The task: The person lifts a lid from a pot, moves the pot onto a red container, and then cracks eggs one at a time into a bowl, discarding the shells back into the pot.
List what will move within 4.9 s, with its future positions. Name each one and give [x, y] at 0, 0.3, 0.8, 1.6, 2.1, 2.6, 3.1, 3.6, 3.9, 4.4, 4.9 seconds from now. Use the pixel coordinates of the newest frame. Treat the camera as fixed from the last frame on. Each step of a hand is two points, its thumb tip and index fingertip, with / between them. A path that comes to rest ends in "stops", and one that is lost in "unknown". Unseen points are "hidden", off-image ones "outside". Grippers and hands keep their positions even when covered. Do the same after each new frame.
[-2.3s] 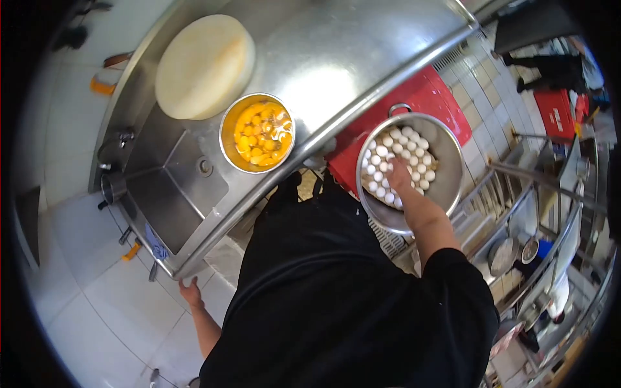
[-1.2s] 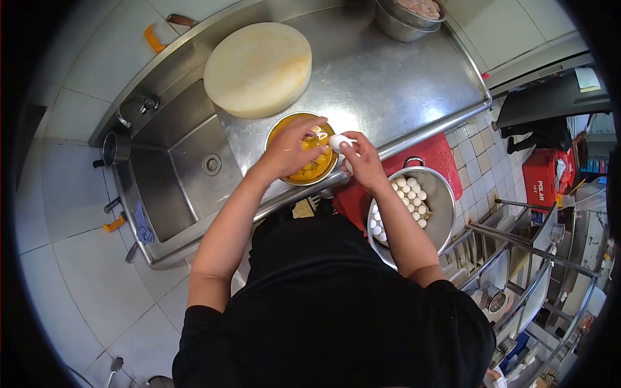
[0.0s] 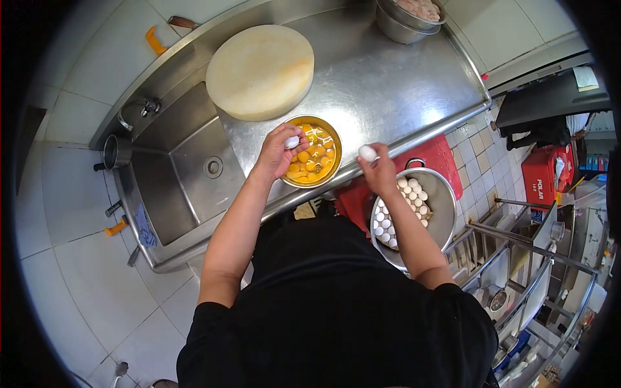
white egg: [292, 143] [310, 144] [299, 149] [193, 265] hidden hidden hidden hidden hidden hidden hidden
white egg: [368, 153] [356, 145] [316, 145] [193, 276] hidden hidden hidden hidden hidden hidden hidden
white egg: hidden hidden hidden hidden hidden hidden hidden [409, 221] [385, 164] [343, 148] [320, 146]
white egg: hidden hidden hidden hidden hidden hidden hidden hidden [395, 176] [354, 170] [335, 156]
left hand: [295, 130]/[297, 130] [328, 148]/[325, 137] [310, 156]/[315, 135] [194, 269]/[192, 259] [198, 285]/[187, 273] [192, 265]/[181, 256] [194, 253]/[184, 243] [180, 243]/[170, 235] [217, 167]/[210, 151] [338, 158]/[345, 135] [316, 159]/[323, 138]
right hand: [360, 159]/[371, 149] [356, 143]/[360, 140] [319, 145]/[319, 130] [408, 231]/[418, 232] [401, 238]/[410, 233] [392, 242]/[395, 237] [393, 239]/[393, 236] [405, 221]/[404, 220] [384, 171]/[390, 160] [348, 149]/[340, 143] [323, 151]/[324, 134]

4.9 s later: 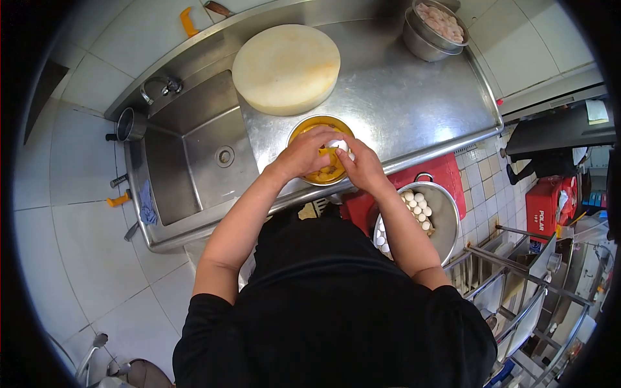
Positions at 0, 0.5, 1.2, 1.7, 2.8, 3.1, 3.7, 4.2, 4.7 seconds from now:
white egg: [338, 145] [298, 130] [328, 144] [312, 141] [242, 156] [184, 220] hidden hidden hidden
white egg: [350, 157] [384, 155] [343, 142] [327, 140] [252, 143] [186, 208] hidden hidden hidden
white egg: hidden hidden hidden hidden hidden hidden hidden [378, 211] [410, 188]
left hand: [332, 158]/[341, 138] [296, 125]/[302, 121] [342, 151]/[346, 132] [320, 146]/[325, 130] [242, 148]/[244, 140] [180, 213]/[184, 208] [174, 279]/[171, 279] [163, 239]/[154, 240] [166, 185]/[147, 172]
right hand: [340, 150]/[342, 136] [379, 157]/[382, 146] [351, 138]/[341, 139] [331, 139]/[324, 133] [357, 165]/[353, 154] [414, 231]/[417, 231] [394, 249]/[401, 243] [376, 215]/[381, 208] [403, 194]/[412, 185]

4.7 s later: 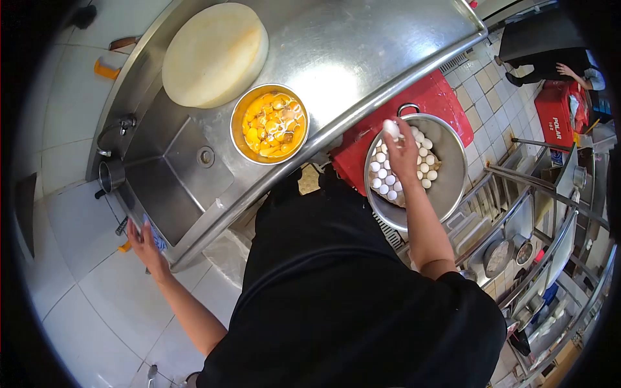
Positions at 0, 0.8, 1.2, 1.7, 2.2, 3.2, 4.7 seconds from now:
white egg: [391, 128] [281, 116] [275, 115] [237, 116] [260, 123] [210, 147] hidden
white egg: [400, 142] [301, 144] [318, 131] [334, 118] [278, 114] [211, 126] hidden
left hand: [146, 223]/[129, 218] [281, 127]/[283, 105] [273, 125]/[273, 101] [236, 108]/[240, 103] [276, 125]/[278, 102] [205, 140]/[206, 118] [155, 244]/[149, 237]
right hand: [384, 137]/[393, 124] [285, 113]/[277, 110] [278, 119]/[275, 103] [336, 119]/[338, 103] [284, 104]/[276, 110] [364, 103]/[358, 95] [404, 144]/[403, 139]

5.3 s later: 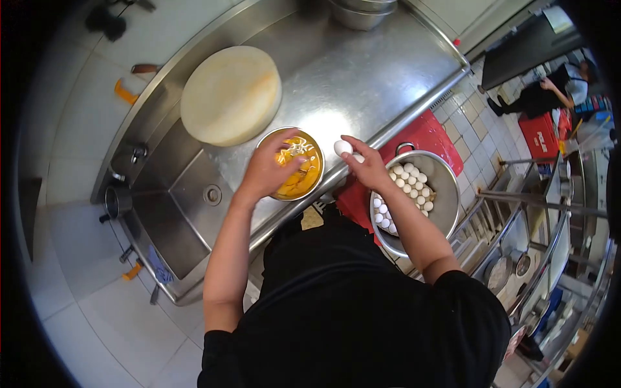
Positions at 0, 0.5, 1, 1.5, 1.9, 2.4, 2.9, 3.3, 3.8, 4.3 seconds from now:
white egg: [343, 147] [295, 155] [289, 156] [289, 149] [267, 156] [285, 156] [273, 155] [278, 149] [210, 213] hidden
white egg: [357, 158] [310, 168] [320, 155] [329, 143] [345, 158] [299, 147] [290, 148] [293, 136] [217, 204] hidden
left hand: [301, 160]/[294, 131] [293, 167]/[297, 142] [281, 164]/[288, 145] [296, 158]/[292, 139] [276, 150]/[277, 147] [299, 159]/[298, 137] [283, 158]/[288, 140] [293, 152]/[291, 128] [221, 214]/[214, 196] [228, 319]/[226, 311]
right hand: [343, 155]/[342, 140] [300, 156]/[291, 148] [296, 162]/[291, 144] [322, 150]/[323, 134] [344, 162]/[346, 146] [303, 139]/[294, 146] [292, 151]/[286, 138] [290, 141]/[287, 132] [421, 160]/[420, 156] [406, 177]/[416, 178]

